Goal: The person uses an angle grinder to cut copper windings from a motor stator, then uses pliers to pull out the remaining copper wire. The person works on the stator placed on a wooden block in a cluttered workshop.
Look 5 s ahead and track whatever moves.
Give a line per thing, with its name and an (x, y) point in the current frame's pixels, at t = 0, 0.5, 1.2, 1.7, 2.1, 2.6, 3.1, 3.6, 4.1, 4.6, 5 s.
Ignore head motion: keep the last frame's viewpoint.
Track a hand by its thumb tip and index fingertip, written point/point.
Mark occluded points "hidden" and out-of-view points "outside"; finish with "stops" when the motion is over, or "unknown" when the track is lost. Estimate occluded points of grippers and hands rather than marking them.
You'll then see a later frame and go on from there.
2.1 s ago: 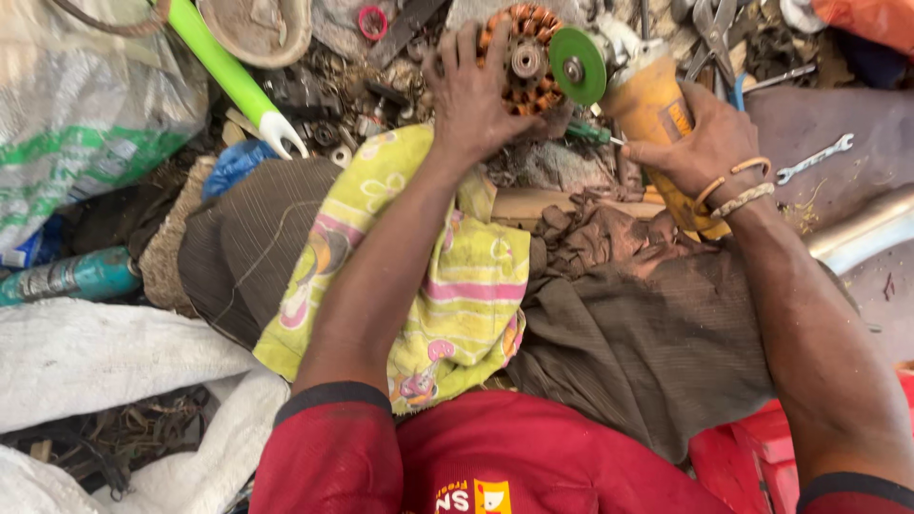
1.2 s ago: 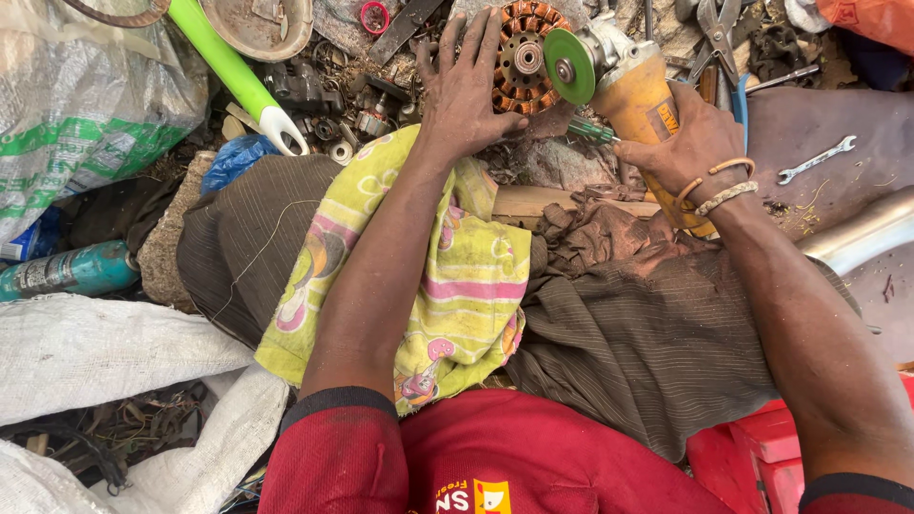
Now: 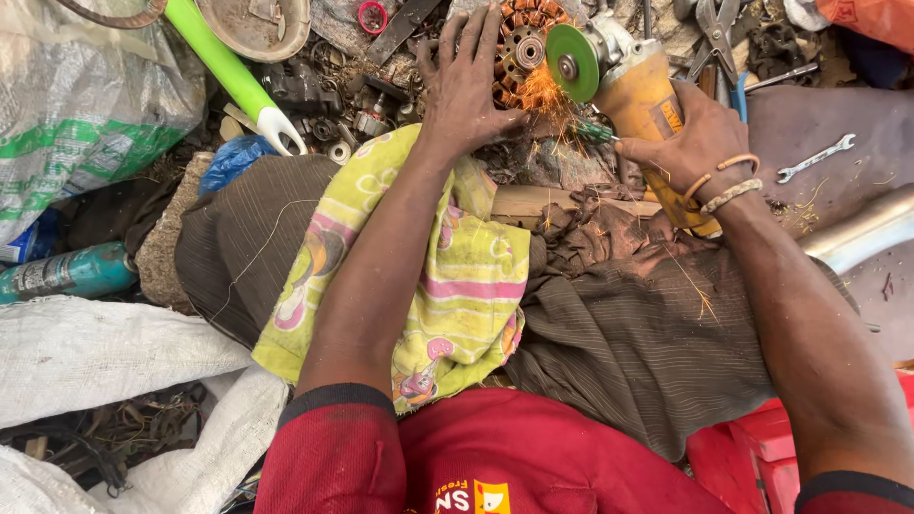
yellow angle grinder with green disc: (641, 104) (639, 103) (650, 102) (648, 99) (643, 98) (644, 106) (652, 102) (647, 102) (642, 102) (659, 97) (650, 108)
right hand: (619, 150)/(667, 96) (614, 148)/(667, 89) (628, 148)/(676, 105) (625, 147)/(676, 90) (621, 146)/(670, 93) (621, 150)/(680, 85) (629, 151)/(674, 100) (626, 148)/(677, 80) (623, 149)/(672, 93) (633, 144)/(678, 101) (626, 155)/(678, 93)

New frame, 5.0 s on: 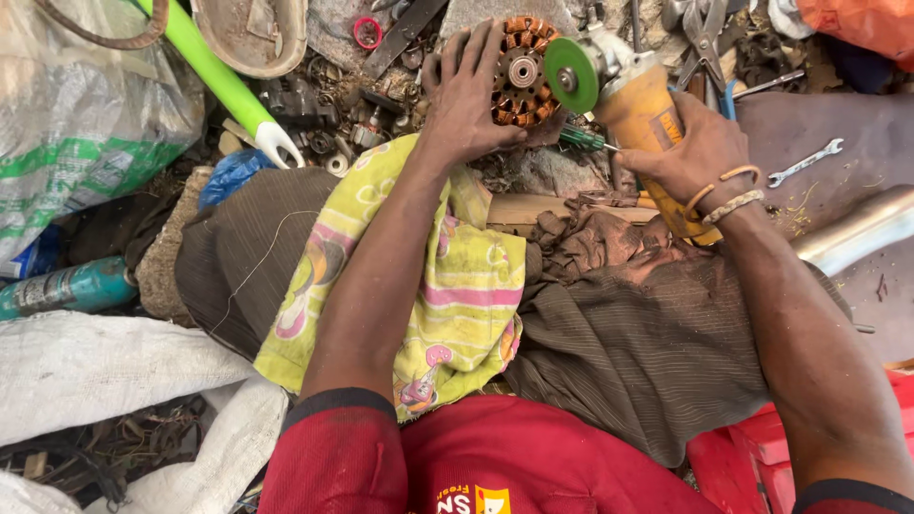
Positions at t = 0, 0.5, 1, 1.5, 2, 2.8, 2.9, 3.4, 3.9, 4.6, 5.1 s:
yellow angle grinder with green disc: (641, 116) (632, 111) (633, 120) (640, 116) (634, 106) (639, 112) (638, 112) (632, 113) (677, 101) outside (886, 137)
copper-wound stator with bearing: (521, 73) (524, 69) (519, 77) (521, 71) (522, 66) (518, 72) (517, 71) (520, 69) (521, 73) outside (355, 23)
left hand: (511, 140)/(491, 23) (522, 139)/(492, 19) (509, 142)/(501, 23) (514, 138)/(483, 23) (522, 136)/(486, 20) (525, 143)/(487, 26) (523, 147)/(491, 23) (523, 142)/(490, 22) (539, 150)/(513, 19) (473, 29)/outside outside
right hand: (619, 162)/(669, 100) (610, 156)/(658, 99) (611, 164)/(656, 100) (617, 161)/(664, 97) (611, 152)/(662, 86) (615, 159)/(665, 96) (615, 159)/(666, 101) (614, 157)/(661, 102) (645, 139)/(689, 99) outside outside/(846, 109)

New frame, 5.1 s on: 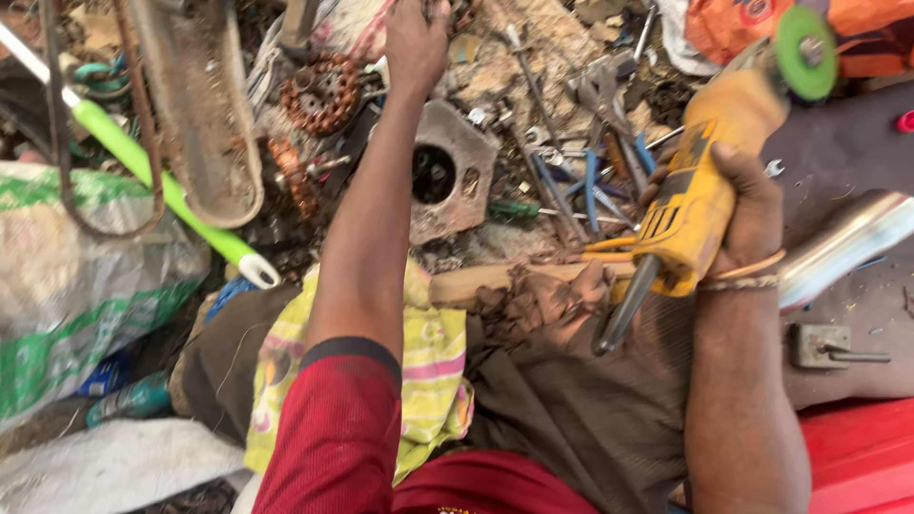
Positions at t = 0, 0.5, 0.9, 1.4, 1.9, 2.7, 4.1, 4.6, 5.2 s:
yellow angle grinder with green disc: (714, 164) (713, 155) (683, 181) (668, 191) (662, 187) (628, 188) (551, 179) stops
stator with perforated silver hub: (440, 17) (441, 41) (438, 181) (407, 138) (430, 168) (427, 177) (450, 177) stops
left hand: (443, 1)/outside (421, 12)/outside (459, 222)/(418, 157) (402, 160)/(396, 153) (411, 176)/(403, 166) (456, 227)/(394, 152) (461, 236)/(410, 154) stops
right hand: (723, 150)/(679, 146) (721, 141)/(675, 143) (684, 159)/(657, 148) (664, 171)/(637, 164) (657, 166)/(633, 154) (617, 176)/(603, 162) (555, 222)/(572, 149) (549, 217)/(562, 161) (548, 216)/(561, 155)

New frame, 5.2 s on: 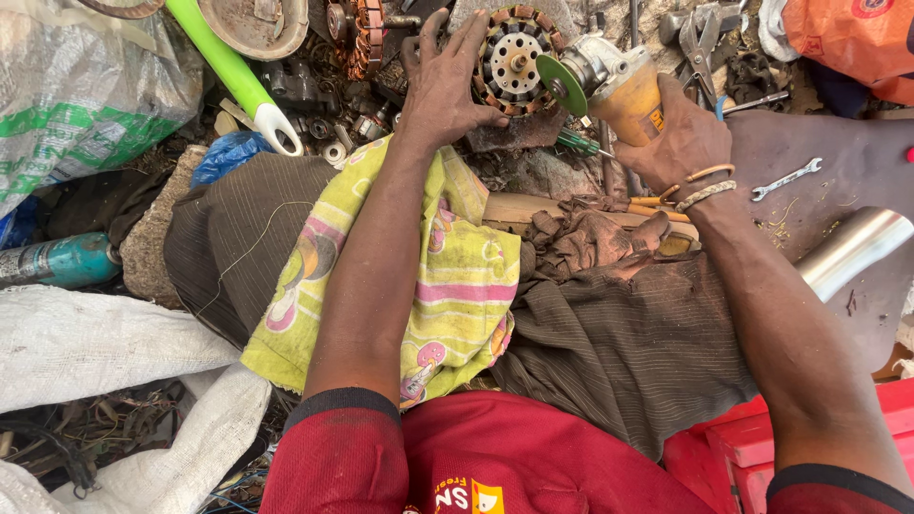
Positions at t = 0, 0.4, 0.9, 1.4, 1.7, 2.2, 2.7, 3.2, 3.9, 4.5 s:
yellow angle grinder with green disc: (630, 100) (652, 100) (645, 103) (637, 99) (635, 104) (632, 107) (645, 111) (636, 105) (634, 109) (660, 100)
left hand: (502, 133)/(481, 15) (506, 140)/(471, 12) (509, 135)/(489, 10) (514, 133)/(500, 8) (514, 136)/(499, 9) (519, 140)/(503, 10) (511, 140)/(483, 14) (514, 138)/(491, 15) (514, 133)/(489, 15) (520, 139)/(492, 20)
right hand: (619, 141)/(656, 78) (640, 152)/(683, 95) (631, 151)/(678, 82) (627, 147)/(665, 76) (624, 151)/(666, 85) (618, 154)/(664, 84) (631, 158)/(674, 83) (623, 152)/(666, 86) (623, 155)/(662, 87) (643, 152)/(691, 92)

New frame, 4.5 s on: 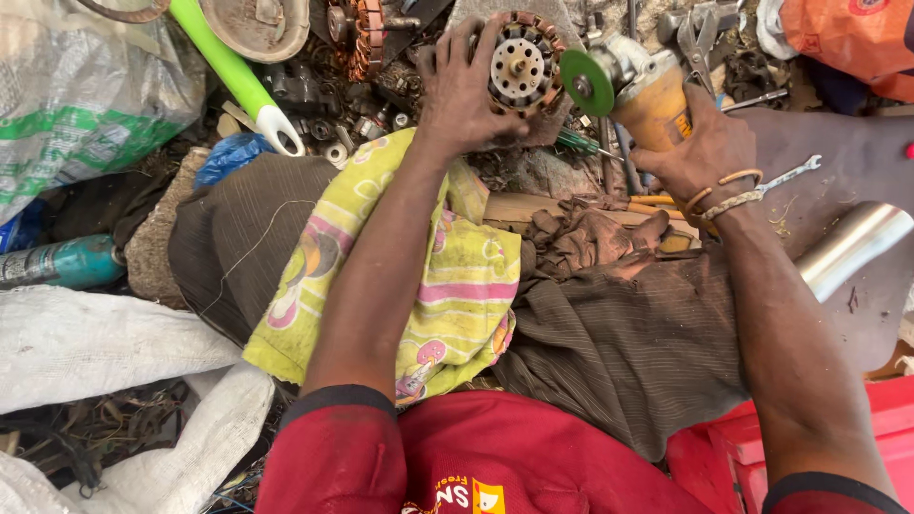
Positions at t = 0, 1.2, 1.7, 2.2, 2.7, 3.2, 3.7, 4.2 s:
yellow angle grinder with green disc: (653, 103) (633, 106) (642, 107) (638, 101) (637, 99) (635, 99) (649, 95) (634, 101)
right hand: (636, 154)/(682, 95) (626, 153)/(662, 80) (621, 151)/(673, 82) (627, 152)/(670, 85) (628, 144)/(668, 71) (627, 143)/(664, 75) (631, 143)/(678, 82) (624, 151)/(665, 79)

